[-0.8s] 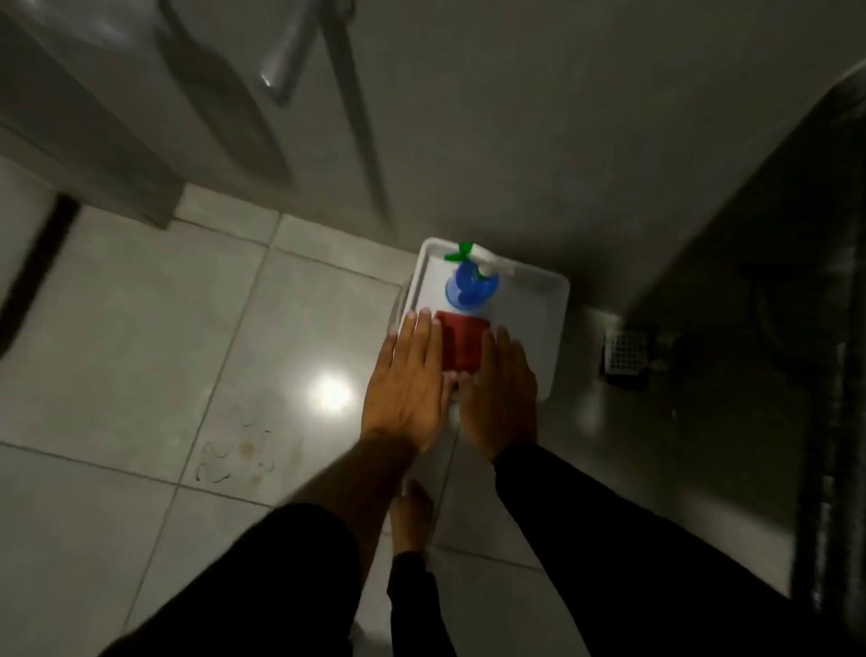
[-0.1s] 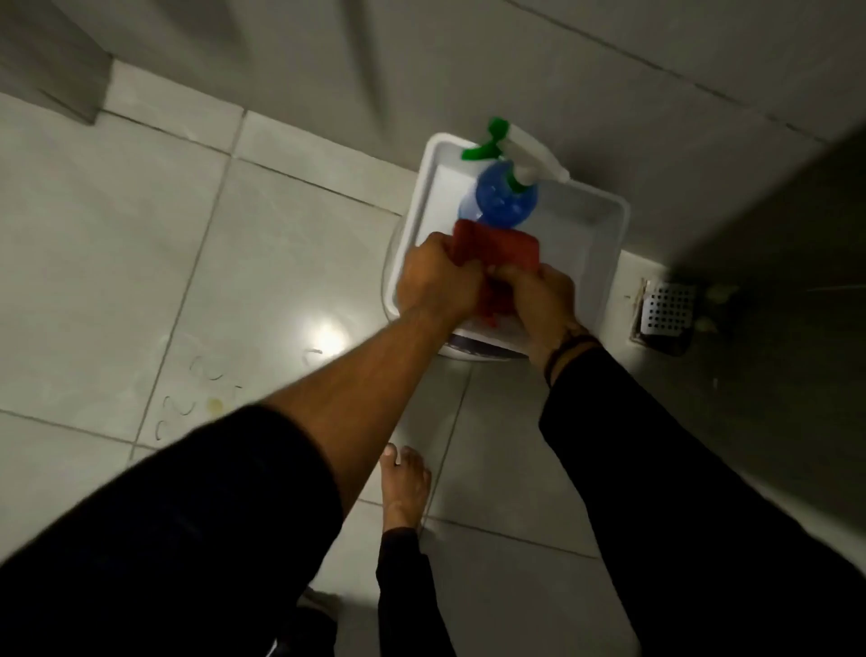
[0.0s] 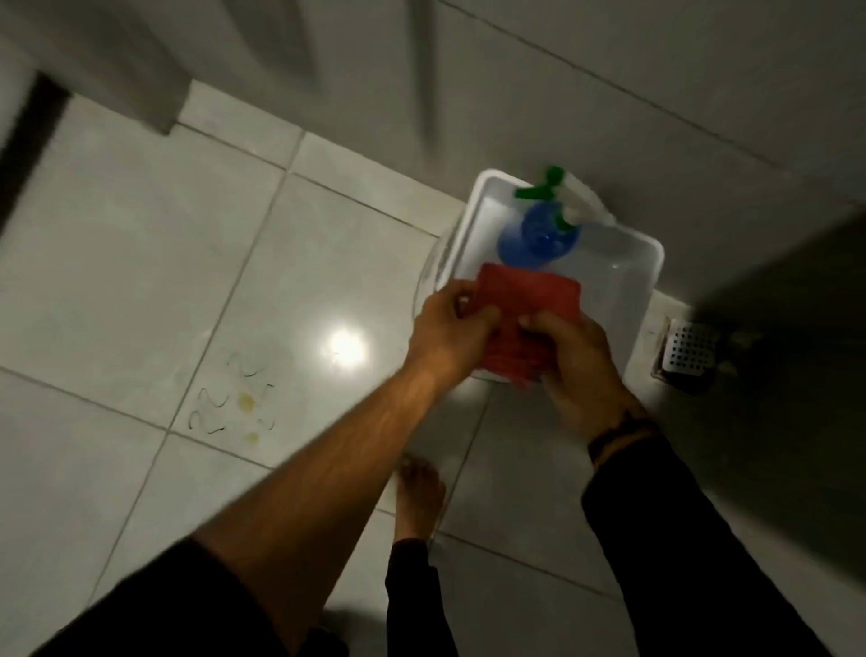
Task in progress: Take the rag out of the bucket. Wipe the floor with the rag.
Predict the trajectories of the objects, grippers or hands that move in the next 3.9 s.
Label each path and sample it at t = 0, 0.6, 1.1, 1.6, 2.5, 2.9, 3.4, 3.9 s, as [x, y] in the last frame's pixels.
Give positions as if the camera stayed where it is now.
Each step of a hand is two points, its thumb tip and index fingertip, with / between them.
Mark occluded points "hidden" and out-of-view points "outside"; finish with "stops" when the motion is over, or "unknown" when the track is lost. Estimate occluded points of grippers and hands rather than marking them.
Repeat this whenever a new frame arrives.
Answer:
red rag: [525, 320] [253, 436] [207, 396] [201, 399] [197, 399] [187, 440] [259, 445] [265, 446]
left hand: [495, 317]/[493, 298] [194, 494]/[183, 480] [195, 479]/[159, 470] stops
right hand: [520, 328]/[517, 309] [247, 424]/[253, 405] [200, 410]/[185, 377] [201, 417]/[190, 384] [207, 414]/[195, 385] [206, 453]/[186, 431] [268, 457]/[250, 433] [268, 451]/[254, 426]

